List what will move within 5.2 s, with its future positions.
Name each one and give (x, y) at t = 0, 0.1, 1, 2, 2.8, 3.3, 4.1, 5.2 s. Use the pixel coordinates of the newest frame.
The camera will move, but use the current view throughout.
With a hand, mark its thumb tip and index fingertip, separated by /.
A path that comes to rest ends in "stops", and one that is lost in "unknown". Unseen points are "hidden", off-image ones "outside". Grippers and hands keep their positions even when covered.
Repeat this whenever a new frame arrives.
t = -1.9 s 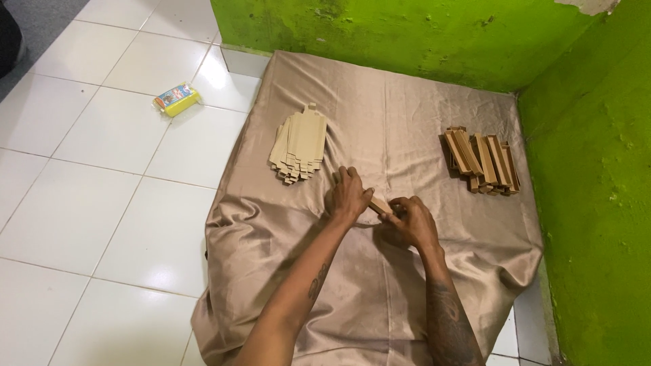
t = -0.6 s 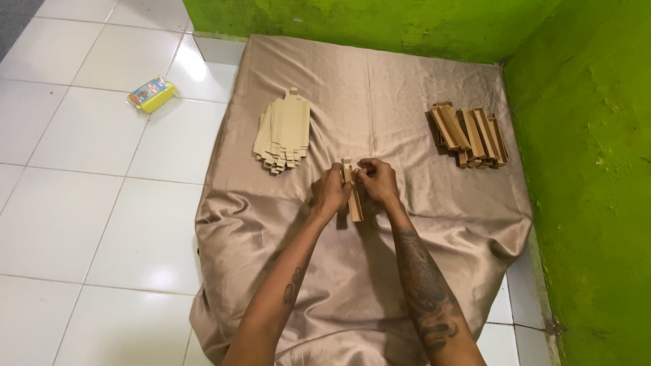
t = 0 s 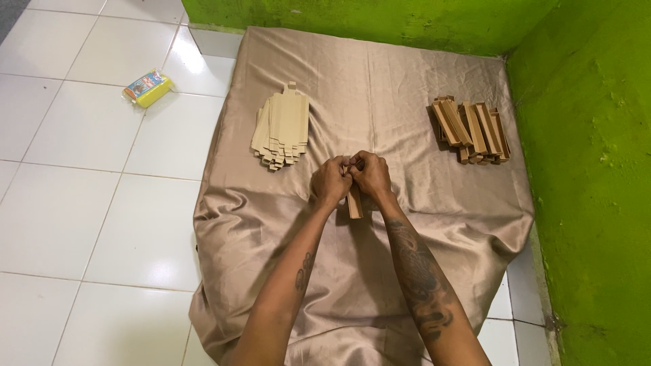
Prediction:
folded brown cardboard tray: (353, 191) (353, 192) (351, 190) (349, 190) (349, 170) (346, 171) (344, 175) (351, 174)
left hand: (347, 175)/(349, 167) (347, 176)/(349, 168) (350, 184)/(347, 161) (346, 181)/(341, 165) (329, 178)/(329, 171) (326, 178)/(328, 168) (330, 177)/(331, 169) (331, 176)/(332, 172)
right hand: (353, 169)/(350, 164) (352, 169)/(350, 164) (351, 163)/(346, 154) (349, 163)/(347, 160) (372, 177)/(369, 172) (367, 181)/(367, 167) (365, 181)/(367, 171) (367, 181)/(368, 176)

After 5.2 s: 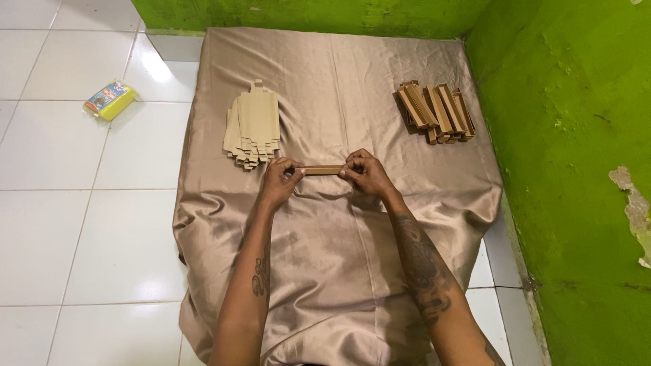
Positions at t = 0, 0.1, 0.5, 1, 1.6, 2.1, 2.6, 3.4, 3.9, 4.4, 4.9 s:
folded brown cardboard tray: (323, 170) (323, 169) (323, 172) (440, 109) (435, 107) stops
beige cardboard box blank: hidden hidden hidden hidden hidden (266, 118) (267, 121) (319, 153) (322, 164) (321, 160) (318, 155)
left hand: (304, 174)/(305, 170) (306, 176)/(304, 171) (306, 176)/(302, 177) (310, 183)/(300, 160) (307, 178)/(298, 159) (297, 185)/(299, 152) (299, 181)/(304, 161) (297, 176)/(290, 150) (304, 171)/(302, 173) (326, 189)/(318, 174) (316, 191)/(313, 167)
right hand: (341, 175)/(342, 170) (342, 176)/(344, 169) (342, 175)/(345, 173) (446, 126)/(449, 126) (375, 132)/(381, 124) (269, 138)/(282, 141) (281, 133)/(279, 128) (334, 177)/(336, 159) (342, 165)/(345, 158) (336, 183)/(335, 170) (324, 180)/(314, 165)

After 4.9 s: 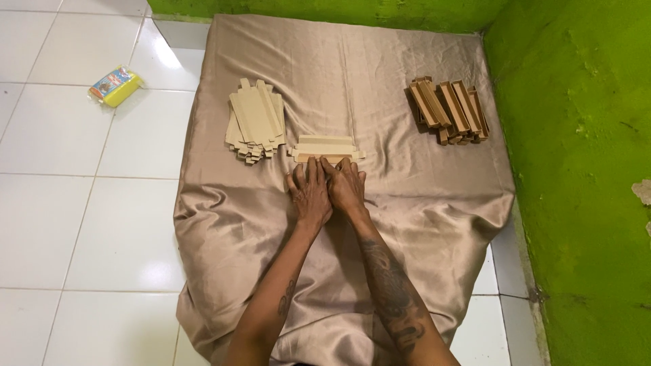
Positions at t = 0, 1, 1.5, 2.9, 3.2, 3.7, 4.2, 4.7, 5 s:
beige cardboard box blank: (325, 150) (325, 148) (324, 149) (326, 149) (324, 148) (320, 147) (325, 147) (316, 160) (321, 157)
left hand: (321, 187)/(320, 163) (337, 179)/(304, 160) (328, 172)/(301, 158) (327, 175)/(321, 158) (332, 172)/(311, 160) (326, 176)/(311, 160) (338, 173)/(312, 151) (307, 152)/(322, 136) (305, 152)/(312, 138)
right hand: (330, 177)/(320, 161) (349, 178)/(347, 160) (345, 169)/(348, 160) (336, 172)/(339, 156) (335, 172)/(349, 157) (343, 162)/(348, 132) (345, 164)/(349, 163) (342, 179)/(337, 158) (334, 175)/(332, 167)

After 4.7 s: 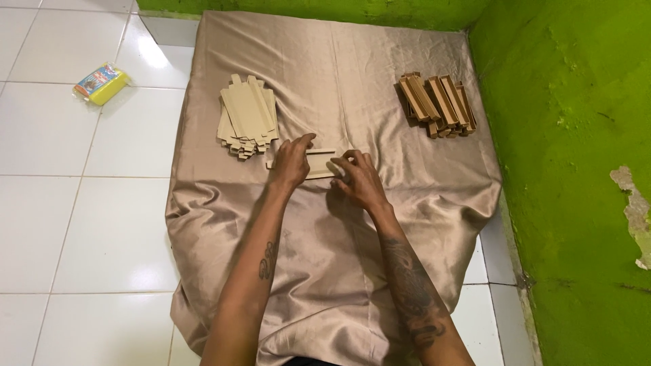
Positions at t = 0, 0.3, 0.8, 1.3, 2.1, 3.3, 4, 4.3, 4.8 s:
left hand: (301, 155)/(316, 139) (299, 156)/(306, 142) (294, 177)/(295, 165) (306, 192)/(306, 183) (308, 205)/(303, 178) (306, 204)/(306, 178) (316, 203)/(318, 174) (325, 204)/(308, 177) (293, 182)/(293, 176)
right hand: (337, 183)/(332, 162) (329, 179)/(327, 171) (322, 167)/(326, 167) (320, 177)/(318, 175) (349, 187)/(342, 175) (321, 188)/(318, 177) (333, 189)/(338, 176) (336, 187)/(341, 174) (328, 179)/(326, 174)

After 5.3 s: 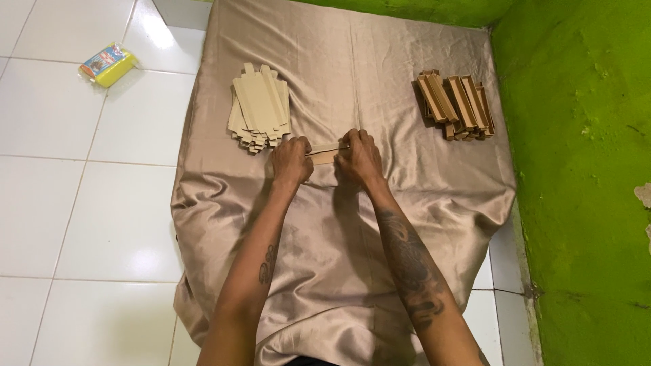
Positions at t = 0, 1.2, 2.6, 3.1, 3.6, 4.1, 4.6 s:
left hand: (307, 159)/(306, 153) (309, 170)/(313, 164) (304, 155)/(303, 157) (315, 154)/(305, 159) (329, 170)/(331, 171) (328, 160)/(314, 150) (323, 161)/(312, 140)
right hand: (339, 158)/(345, 142) (354, 146)/(353, 128) (351, 151)/(347, 155) (356, 151)/(354, 132) (338, 155)/(351, 138) (337, 159)/(343, 146) (335, 161)/(340, 158)

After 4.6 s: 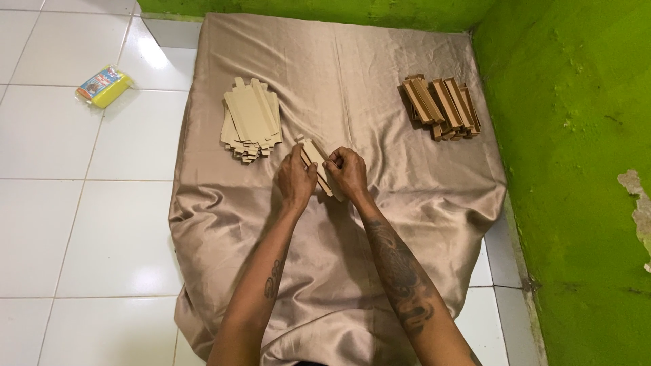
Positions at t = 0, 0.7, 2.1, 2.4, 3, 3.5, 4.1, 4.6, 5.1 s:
left hand: (314, 166)/(302, 147) (312, 165)/(303, 153) (322, 170)/(322, 162) (320, 163)/(322, 163) (317, 163)/(317, 157) (318, 160)/(319, 161) (316, 159)/(317, 163) stops
right hand: (325, 165)/(330, 162) (321, 168)/(320, 165) (328, 165)/(327, 164) (330, 161)/(329, 162) (328, 163)/(329, 161) (328, 162)/(330, 162) (330, 161)/(327, 158) (335, 161)/(334, 152) (343, 159)/(341, 154)

